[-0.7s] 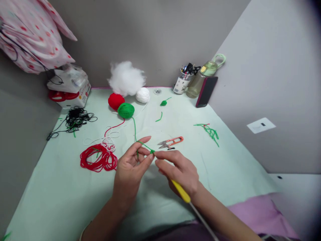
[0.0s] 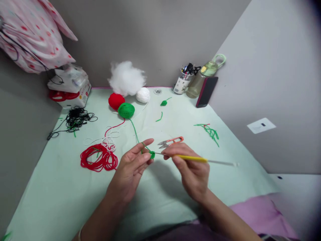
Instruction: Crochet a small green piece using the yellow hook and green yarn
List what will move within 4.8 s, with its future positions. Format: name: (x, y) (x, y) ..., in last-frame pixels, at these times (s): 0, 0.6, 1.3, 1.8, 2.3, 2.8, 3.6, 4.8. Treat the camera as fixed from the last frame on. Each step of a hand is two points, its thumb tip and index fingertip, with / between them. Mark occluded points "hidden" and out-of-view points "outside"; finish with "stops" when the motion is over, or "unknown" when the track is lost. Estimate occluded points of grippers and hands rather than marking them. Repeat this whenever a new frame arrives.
yellow-handled crochet hook: (196, 159) (192, 161) (189, 144) (189, 180) (186, 151) (189, 147) (187, 181) (188, 152)
small green crochet piece with working yarn: (152, 155) (153, 154) (157, 156) (154, 155) (156, 156) (153, 155) (155, 156) (158, 156)
right hand: (171, 157)/(163, 154) (169, 155)/(160, 152) (177, 147)/(167, 150) (164, 165)/(154, 162) (170, 151)/(160, 151) (173, 148)/(165, 148) (165, 166)/(154, 160) (169, 150)/(161, 152)

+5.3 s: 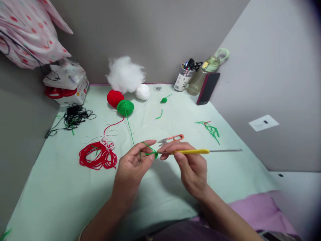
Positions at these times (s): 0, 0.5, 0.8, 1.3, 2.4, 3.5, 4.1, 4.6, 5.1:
yellow-handled crochet hook: (196, 151) (193, 183) (183, 182) (182, 176) (196, 157) (177, 189) (189, 157) (194, 150) (190, 146)
right hand: (176, 153)/(165, 153) (168, 166)/(156, 161) (165, 163)/(155, 159) (162, 160)/(154, 155) (174, 155)/(163, 154) (162, 164)/(152, 161) (166, 156)/(158, 154) (177, 150)/(170, 149) (179, 149)/(172, 148)

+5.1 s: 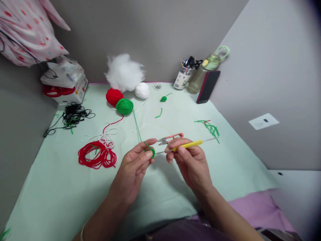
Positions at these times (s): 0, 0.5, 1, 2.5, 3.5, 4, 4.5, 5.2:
yellow-handled crochet hook: (190, 145) (190, 148) (192, 152) (187, 173) (176, 129) (180, 131) (187, 136) (183, 143)
small green crochet piece with working yarn: (152, 153) (156, 153) (152, 152) (152, 152) (150, 141) (148, 142) stops
left hand: (155, 151)/(155, 142) (156, 150)/(156, 145) (153, 148)/(152, 147) (154, 149)/(149, 150) (151, 138)/(152, 134) (148, 138)/(146, 138) (148, 138)/(146, 139) (151, 139)/(147, 141)
right hand: (178, 147)/(171, 147) (173, 149)/(165, 147) (173, 151)/(164, 151) (166, 158)/(156, 156) (159, 132)/(155, 130) (164, 133)/(158, 133) (166, 136)/(159, 134) (160, 141)/(153, 140)

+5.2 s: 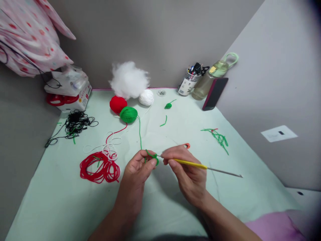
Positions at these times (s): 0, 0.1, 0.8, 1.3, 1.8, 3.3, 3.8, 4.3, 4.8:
yellow-handled crochet hook: (196, 165) (193, 166) (186, 150) (195, 157) (210, 157) (192, 159) (200, 151) (206, 177) (212, 170)
small green crochet piece with working yarn: (156, 160) (156, 161) (170, 164) (178, 174) (175, 163) (162, 162) (160, 163) stops
left hand: (159, 157)/(154, 157) (159, 157)/(154, 156) (155, 157)/(153, 150) (147, 149)/(152, 174) (112, 159)/(137, 171) (161, 158)/(148, 136) (158, 158)/(151, 139) (159, 158)/(150, 140) (161, 160)/(157, 143)
right hand: (168, 160)/(161, 160) (167, 160)/(159, 161) (175, 153)/(169, 156) (185, 162)/(176, 164) (188, 156)/(181, 157) (175, 158)/(168, 158) (183, 154)/(174, 158) (176, 167)/(165, 170) (182, 165)/(172, 164)

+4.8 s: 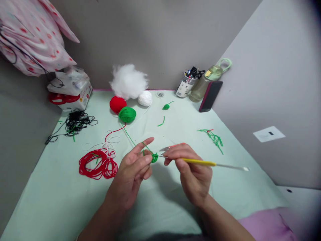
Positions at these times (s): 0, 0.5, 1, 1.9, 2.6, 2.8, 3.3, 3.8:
yellow-handled crochet hook: (202, 162) (181, 186) (191, 152) (191, 157) (196, 155) (197, 170) (187, 189) (189, 162)
right hand: (175, 159)/(166, 157) (162, 163)/(154, 158) (172, 152)/(165, 153) (169, 156)/(161, 156) (176, 154)/(165, 156) (170, 162)/(160, 162) (159, 166)/(152, 162) (166, 157)/(159, 156)

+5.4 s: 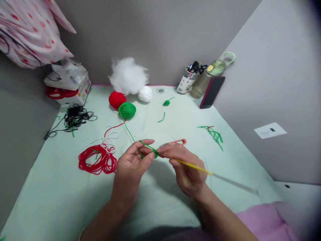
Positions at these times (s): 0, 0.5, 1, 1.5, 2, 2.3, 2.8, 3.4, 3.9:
yellow-handled crochet hook: (199, 168) (180, 192) (194, 149) (190, 157) (183, 141) (187, 152) (184, 170) (185, 151) (181, 180)
left hand: (154, 151)/(151, 142) (156, 150)/(152, 139) (151, 152)/(149, 137) (159, 152)/(153, 134) (158, 154)/(157, 138) (158, 152)/(152, 137) (160, 154)/(149, 134) (159, 152)/(152, 134) (161, 152)/(157, 137)
right hand: (171, 160)/(160, 159) (160, 163)/(151, 160) (175, 150)/(167, 150) (167, 155)/(161, 154) (174, 143)/(167, 149) (169, 150)/(163, 150) (159, 158)/(151, 156) (165, 151)/(158, 151) (164, 157)/(156, 154)

